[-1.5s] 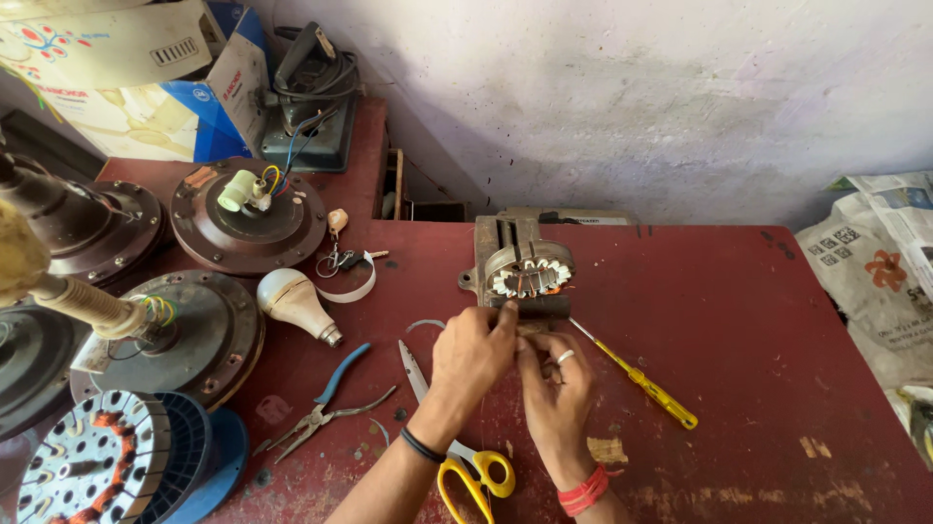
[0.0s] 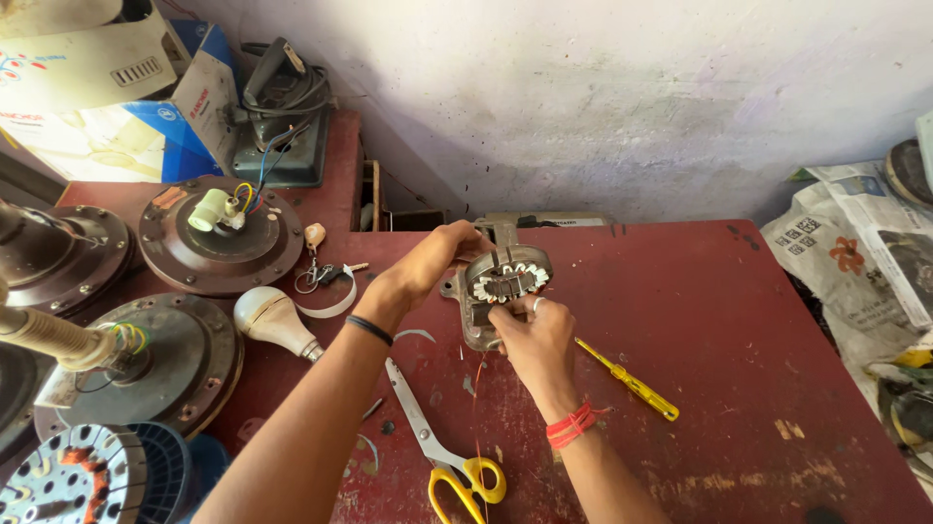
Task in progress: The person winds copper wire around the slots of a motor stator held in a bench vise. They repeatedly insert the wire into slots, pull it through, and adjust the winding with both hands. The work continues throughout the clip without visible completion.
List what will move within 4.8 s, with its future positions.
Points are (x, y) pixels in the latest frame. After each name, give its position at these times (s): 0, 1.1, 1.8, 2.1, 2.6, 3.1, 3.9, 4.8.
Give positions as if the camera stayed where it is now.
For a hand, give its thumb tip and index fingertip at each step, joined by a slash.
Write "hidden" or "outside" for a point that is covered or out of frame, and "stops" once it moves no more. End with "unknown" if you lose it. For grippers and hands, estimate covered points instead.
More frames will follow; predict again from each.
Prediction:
thin copper wire: (483, 360) (493, 333) (489, 375) (488, 380) (490, 399) (492, 400) (494, 373) (514, 301)
left hand: (473, 231)/(496, 256) (460, 279)/(488, 273) (515, 317)/(493, 269) (511, 312)/(492, 270) stops
right hand: (495, 312)/(496, 317) (493, 345)/(495, 334) (495, 365)/(495, 351) (495, 374)/(493, 360) (496, 387)/(495, 373) (499, 388)/(497, 373) (499, 393)/(497, 377) (523, 301)/(540, 282)

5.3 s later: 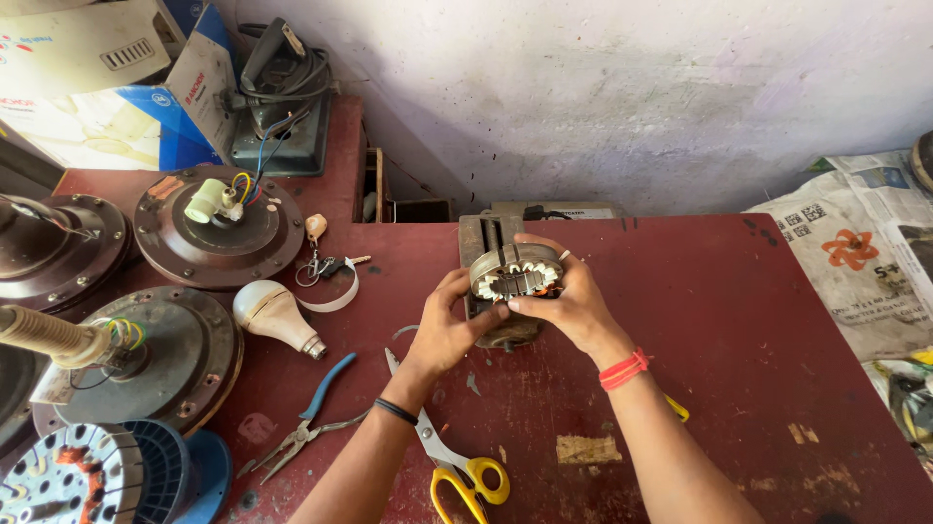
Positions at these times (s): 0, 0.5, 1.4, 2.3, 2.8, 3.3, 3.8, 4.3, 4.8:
thin copper wire: (506, 303) (494, 322) (463, 387) (465, 417) (491, 352) (491, 332) (502, 307) stops
left hand: (508, 312)/(497, 276) (494, 347)/(475, 330) outside (439, 448)/(439, 421) (500, 462)/(488, 432) (487, 359)/(471, 367) (491, 311)/(488, 333) (495, 300)/(495, 324) (494, 302)/(495, 329)
right hand: (514, 306)/(517, 243) (506, 307)/(513, 245) (498, 307)/(509, 264) (528, 308)/(563, 249) (494, 338)/(494, 316) (496, 335)/(495, 318) (515, 314)/(526, 299) (519, 322)/(522, 295) (518, 313)/(566, 279)

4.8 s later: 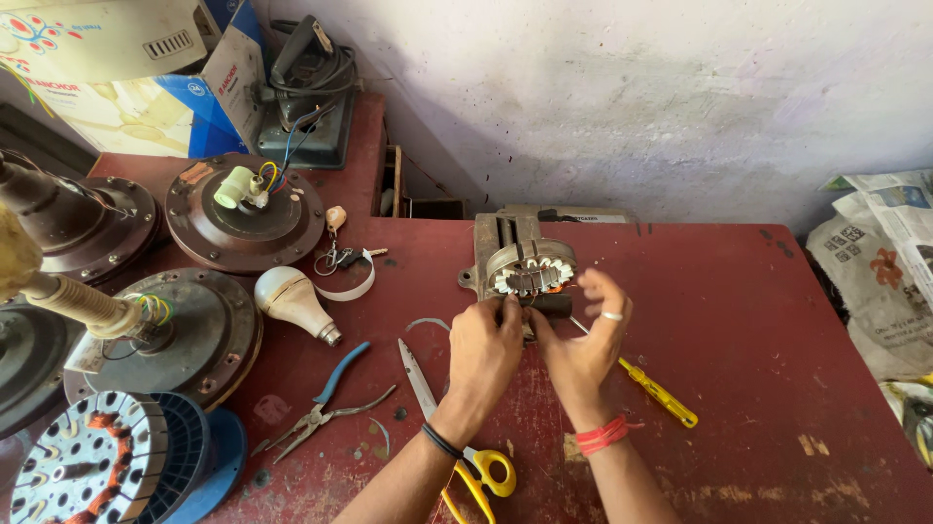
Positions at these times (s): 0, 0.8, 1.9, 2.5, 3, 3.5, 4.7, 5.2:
thin copper wire: (525, 301) (520, 296) (505, 303) (491, 312) (487, 320) (482, 327) (524, 299) (528, 296)
left hand: (511, 297)/(511, 324) (515, 292)/(512, 332) (497, 307)/(494, 339) (490, 319)/(479, 355) (486, 324)/(477, 360) (482, 331)/(470, 368) (525, 311)/(495, 248) (521, 297)/(511, 264)
right hand: (533, 309)/(582, 277) (530, 305)/(527, 265) (526, 309)/(522, 276) (526, 304)/(521, 275) (530, 307)/(522, 276) (528, 302)/(523, 277) (529, 304)/(526, 273) (534, 299)/(531, 272)

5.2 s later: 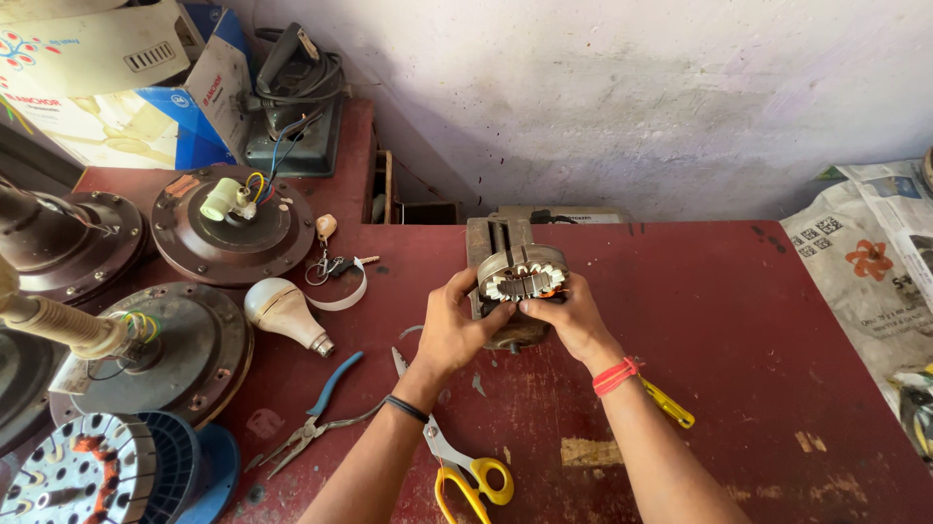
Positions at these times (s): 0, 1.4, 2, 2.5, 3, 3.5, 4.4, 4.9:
thin copper wire: (518, 303) (462, 403) (484, 365) (487, 353) (510, 308) (511, 305) (517, 304) (517, 298)
left hand: (510, 305)/(499, 271) (435, 461)/(434, 420) (451, 495)/outside (449, 372)/(459, 395) (498, 310)/(500, 330) (498, 302)/(508, 329) (510, 301)/(510, 333) (510, 298)/(515, 336)
right hand: (524, 306)/(520, 278) (531, 328)/(540, 308) (495, 333)/(496, 315) (503, 327)/(508, 319) (517, 317)/(524, 313) (519, 327)/(530, 303) (524, 322)/(533, 305) (524, 317)/(580, 294)

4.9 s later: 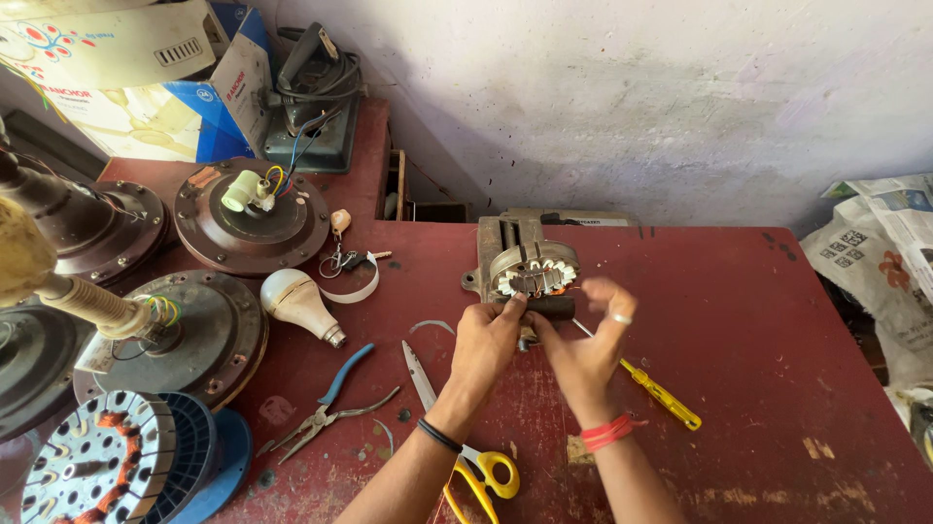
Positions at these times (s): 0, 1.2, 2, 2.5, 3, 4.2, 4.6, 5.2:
thin copper wire: (526, 294) (520, 294) (516, 298) (512, 306) (507, 318) (504, 341) (526, 299) (527, 300)
left hand: (519, 294)/(523, 331) (512, 294)/(513, 328) (510, 302)/(517, 346) (510, 311)/(514, 350) (505, 321)/(518, 347) (506, 328)/(474, 298) (520, 297)/(509, 261) (517, 299)/(511, 269)
right hand: (533, 313)/(589, 290) (534, 303)/(532, 274) (529, 302)/(526, 271) (529, 303)/(524, 276) (531, 303)/(524, 273) (532, 304)/(527, 273) (532, 303)/(530, 279) (539, 300)/(533, 285)

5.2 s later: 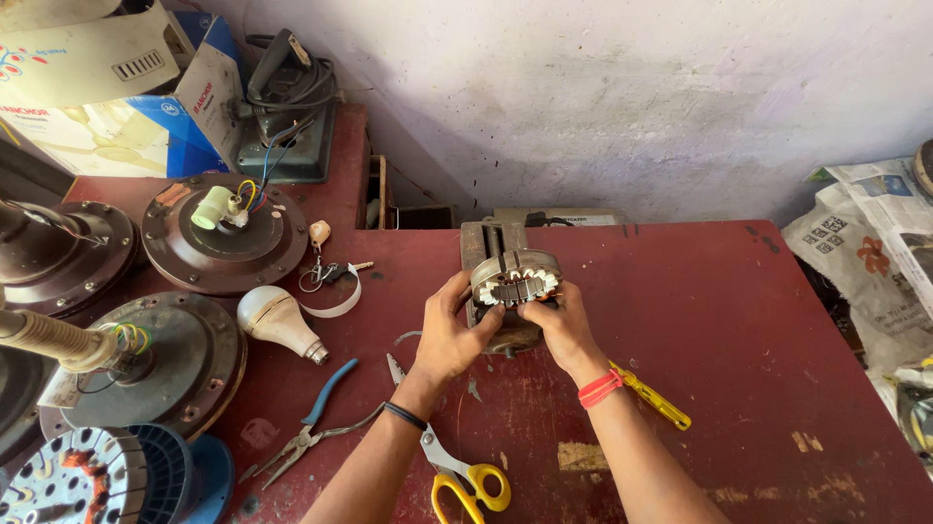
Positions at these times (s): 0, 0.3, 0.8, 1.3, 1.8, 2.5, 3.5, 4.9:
thin copper wire: (512, 309) (512, 310) (486, 360) (461, 410) (480, 382) (492, 349) (510, 311) (504, 343)
left hand: (501, 309)/(494, 278) (498, 310)/(494, 286) (503, 349)/(473, 274) (415, 461)/(403, 435) (476, 513)/(484, 502) (474, 369)/(485, 390) (498, 315)/(501, 351) (500, 300)/(497, 328)
right hand: (525, 307)/(519, 291) (526, 309)/(521, 294) (524, 311)/(519, 282) (524, 417)/(524, 398) (484, 351)/(482, 324) (507, 337)/(505, 322) (524, 321)/(525, 306) (524, 328)/(531, 303)

